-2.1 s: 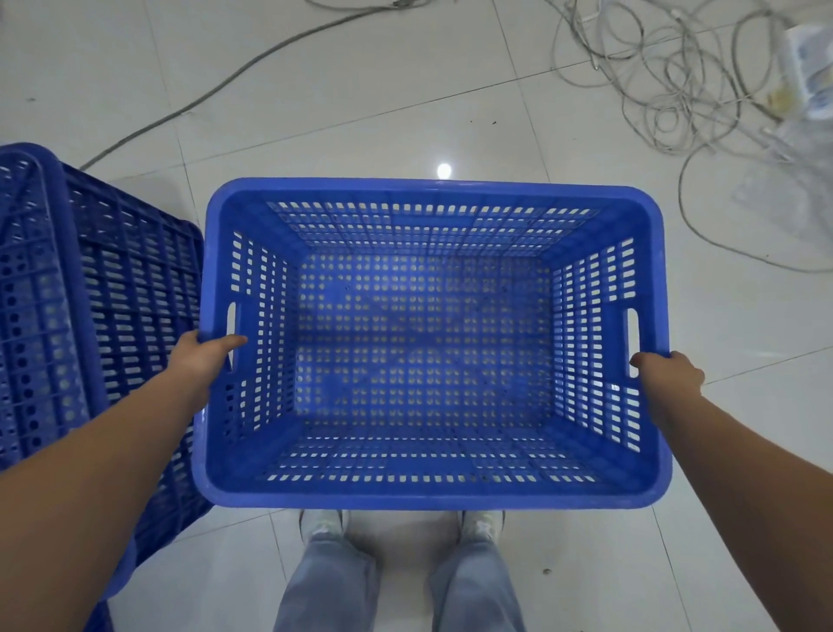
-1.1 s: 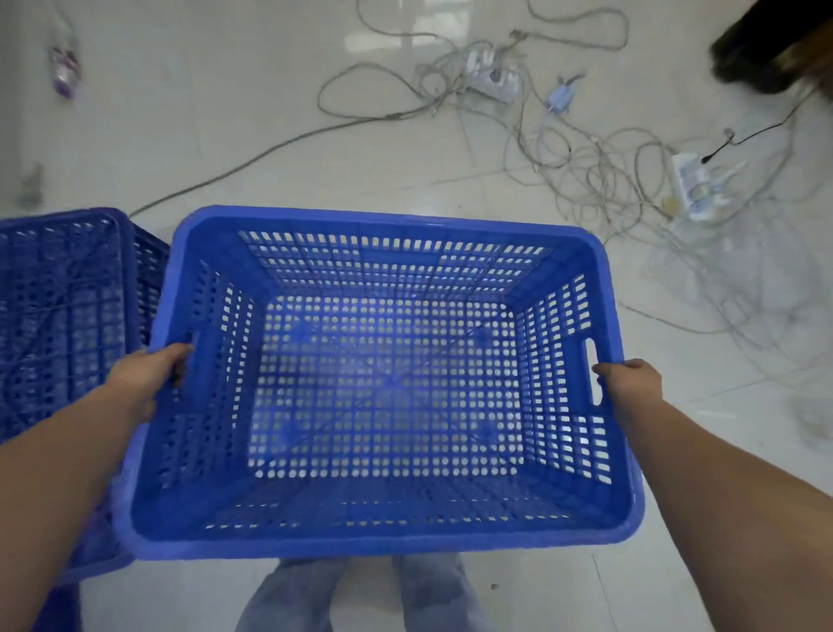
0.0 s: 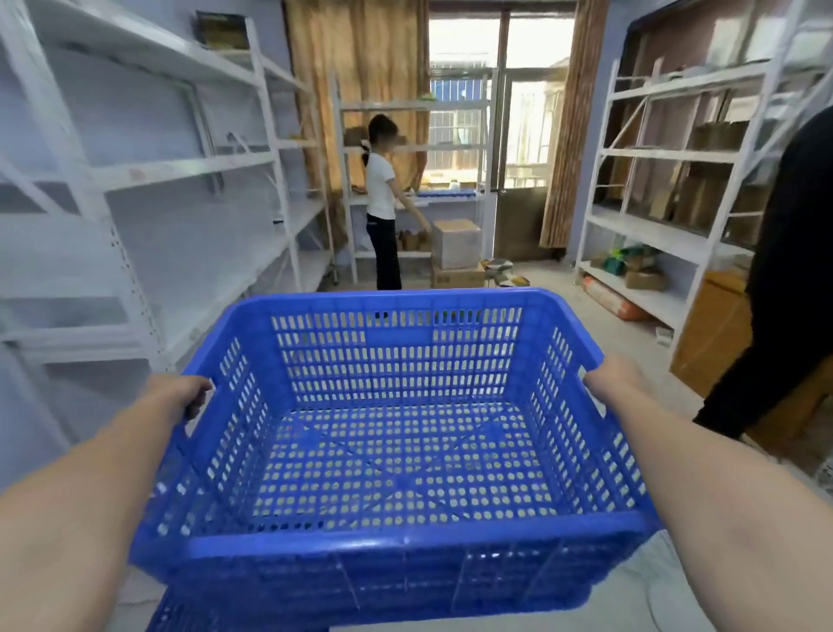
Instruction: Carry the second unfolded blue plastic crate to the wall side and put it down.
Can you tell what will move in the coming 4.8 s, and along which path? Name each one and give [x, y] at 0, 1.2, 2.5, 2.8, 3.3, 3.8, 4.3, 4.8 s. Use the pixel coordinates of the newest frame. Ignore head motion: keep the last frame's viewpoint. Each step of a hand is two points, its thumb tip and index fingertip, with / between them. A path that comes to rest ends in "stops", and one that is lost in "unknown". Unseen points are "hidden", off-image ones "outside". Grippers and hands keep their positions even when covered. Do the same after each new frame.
lighter blue perforated plastic crate: [397, 450] outside outside outside outside outside outside outside
right hand: [592, 378]/[597, 380] [139, 483]/[158, 469] outside outside outside outside outside outside

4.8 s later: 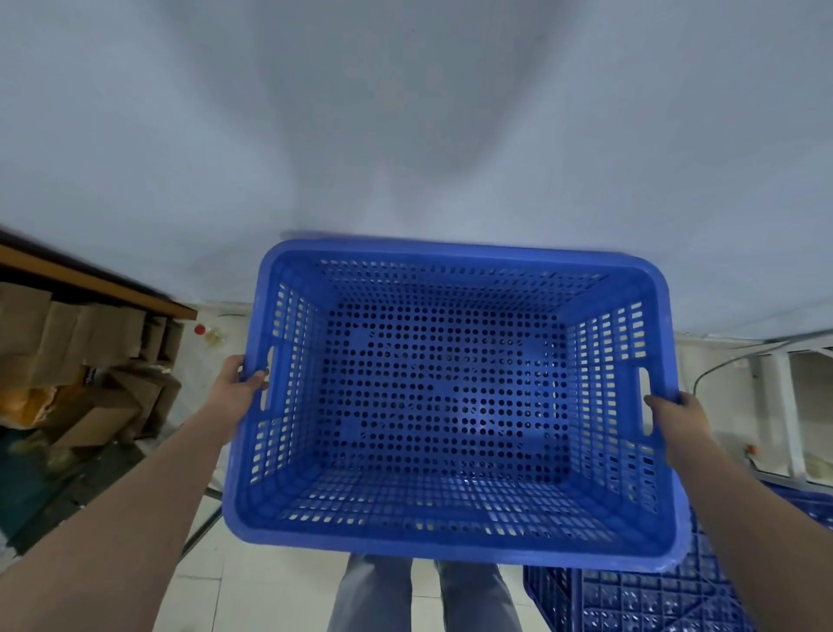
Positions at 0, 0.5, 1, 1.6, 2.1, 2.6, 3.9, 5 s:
lighter blue perforated plastic crate: [453, 397] [445, 398] [444, 393] [446, 394] [445, 392] [433, 394] [430, 379] [459, 326]
left hand: [260, 370]/[258, 361] [249, 370]/[248, 360] [252, 364]/[249, 356] [250, 365]/[247, 350] [249, 367]/[247, 354] [248, 360]/[246, 341] [422, 543]/[401, 519] [491, 614]/[503, 603]
right hand: [646, 394]/[663, 395] [633, 394]/[652, 394] [642, 393]/[657, 392] [644, 393]/[649, 396] [644, 395]/[649, 397] [642, 398]/[652, 400] [507, 509]/[508, 529] outside

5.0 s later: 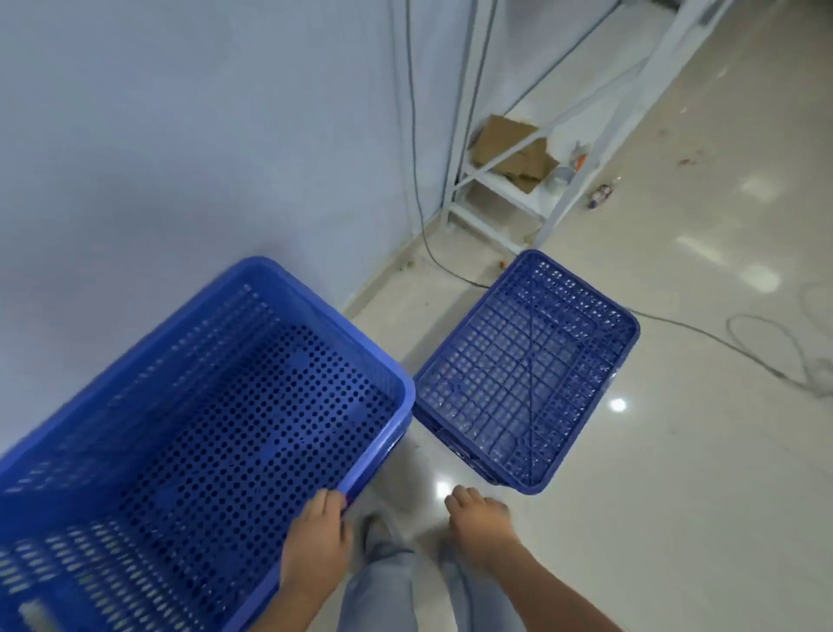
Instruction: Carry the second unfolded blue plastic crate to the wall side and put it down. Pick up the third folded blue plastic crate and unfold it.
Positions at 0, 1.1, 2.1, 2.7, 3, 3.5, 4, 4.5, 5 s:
darker blue perforated plastic crate: [527, 369] [527, 369] [541, 370] [609, 418] [638, 441] [639, 435] [639, 413] [617, 393] [575, 382]
left hand: [348, 544]/[345, 528] [536, 392]/[523, 367] [504, 384]/[490, 362] [569, 440]/[556, 412] [594, 463]/[588, 432] [576, 446]/[572, 423] [649, 446]/[618, 416] [584, 421]/[565, 383] [513, 384]/[516, 369]
right hand: [457, 582]/[458, 555] [621, 443]/[623, 434] [594, 428]/[593, 436] [662, 479]/[664, 488] [692, 505]/[691, 518] [714, 502]/[709, 509] [664, 441]/[674, 456] [622, 392]/[618, 396] [632, 426]/[614, 429]

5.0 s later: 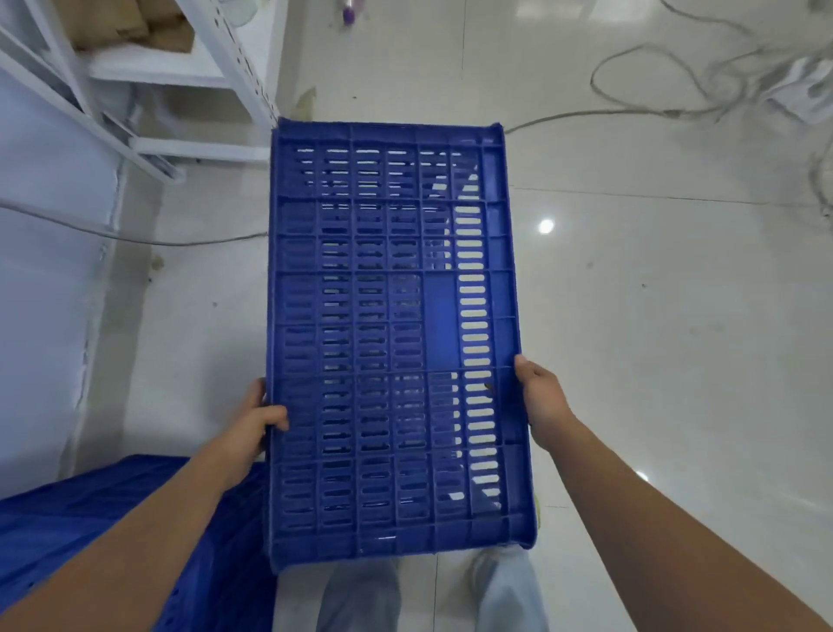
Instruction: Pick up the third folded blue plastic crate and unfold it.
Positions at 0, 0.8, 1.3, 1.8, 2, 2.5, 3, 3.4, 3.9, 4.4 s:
darker blue perforated plastic crate: [397, 341] [416, 340] [518, 344] [526, 347] [526, 346] [523, 350] [485, 333] [510, 294] [498, 316] [493, 352]
left hand: [290, 426]/[296, 383] [325, 413]/[315, 377] [419, 398]/[406, 362] [423, 396]/[409, 366] [421, 396]/[412, 369] [408, 395]/[402, 369] [393, 401]/[385, 403] [378, 246]/[381, 262] [371, 318]/[358, 321] [377, 435]/[363, 423]
right hand: [511, 354]/[493, 370] [535, 354]/[521, 382] [640, 367]/[614, 385] [647, 367]/[630, 381] [635, 358]/[618, 373] [603, 329]/[605, 323] [543, 291]/[565, 300] [513, 309]/[537, 310] [491, 429]/[497, 400] [508, 531]/[490, 479]

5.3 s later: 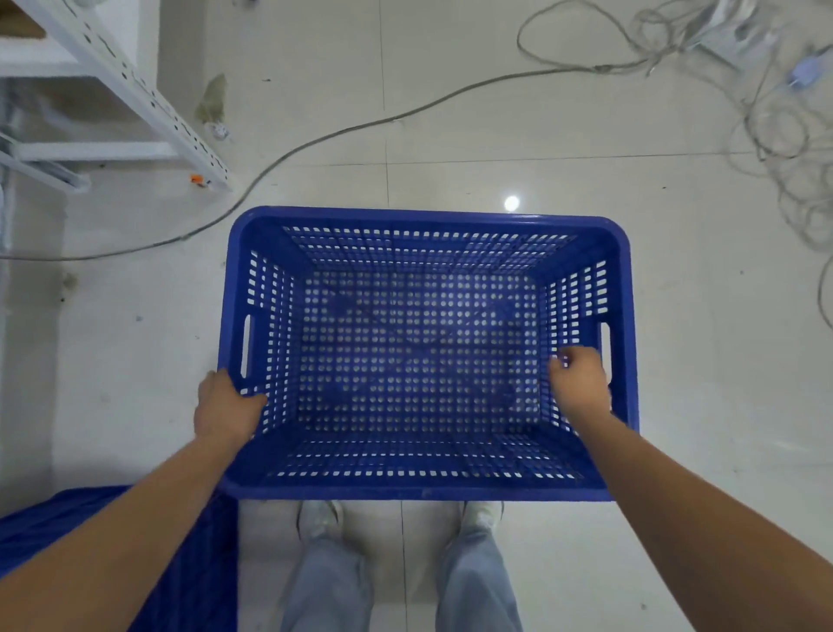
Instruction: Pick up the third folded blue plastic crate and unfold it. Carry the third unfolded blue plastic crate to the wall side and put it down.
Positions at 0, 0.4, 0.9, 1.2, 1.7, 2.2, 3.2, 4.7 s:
darker blue perforated plastic crate: [424, 352] [427, 353] [419, 373] [410, 404] hidden hidden hidden hidden
left hand: [255, 401]/[237, 388] [261, 354]/[230, 347] [229, 352]/[220, 356] [90, 359]/[36, 392] unknown
right hand: [555, 358]/[559, 352] [610, 358]/[615, 359] [632, 368]/[633, 377] [759, 345]/[758, 374] unknown

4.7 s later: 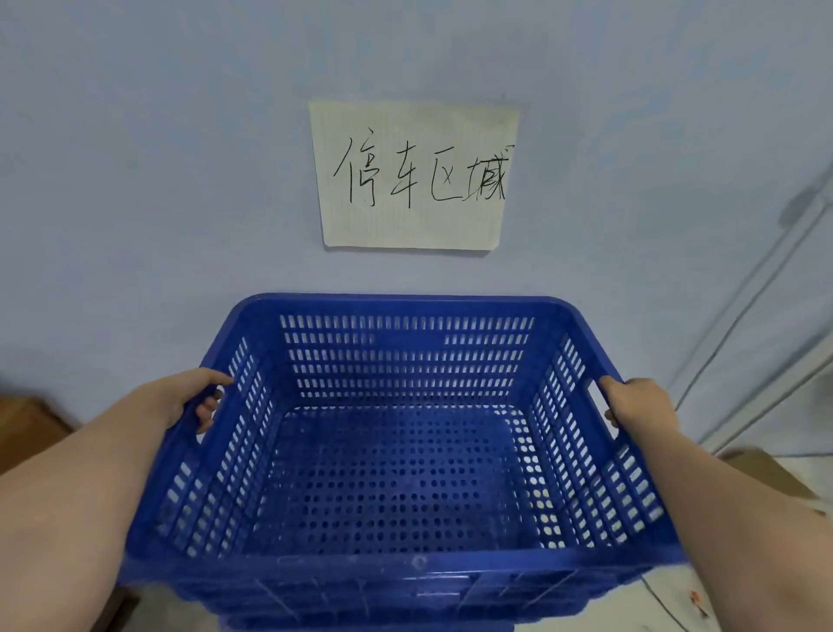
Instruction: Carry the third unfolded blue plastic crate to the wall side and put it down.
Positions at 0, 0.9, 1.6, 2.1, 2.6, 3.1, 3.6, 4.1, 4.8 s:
darker blue perforated plastic crate: [410, 456] [397, 462] [391, 471] [393, 463] [389, 465] [388, 470] [380, 464] [379, 466] [388, 473]
left hand: [231, 388]/[211, 398] [236, 418]/[227, 428] [222, 403]/[214, 427] [225, 395]/[218, 418] [219, 399]/[207, 421] [216, 404]/[206, 427] [221, 396]/[210, 418] [218, 398]/[209, 421] [215, 456]/[182, 436]
right hand: [605, 383]/[608, 409] [571, 405]/[578, 418] [562, 412]/[574, 429] [564, 411]/[576, 429] [559, 417]/[572, 434] [556, 416]/[570, 436] [555, 414]/[568, 434] [559, 416]/[572, 434] [547, 433]/[567, 408]

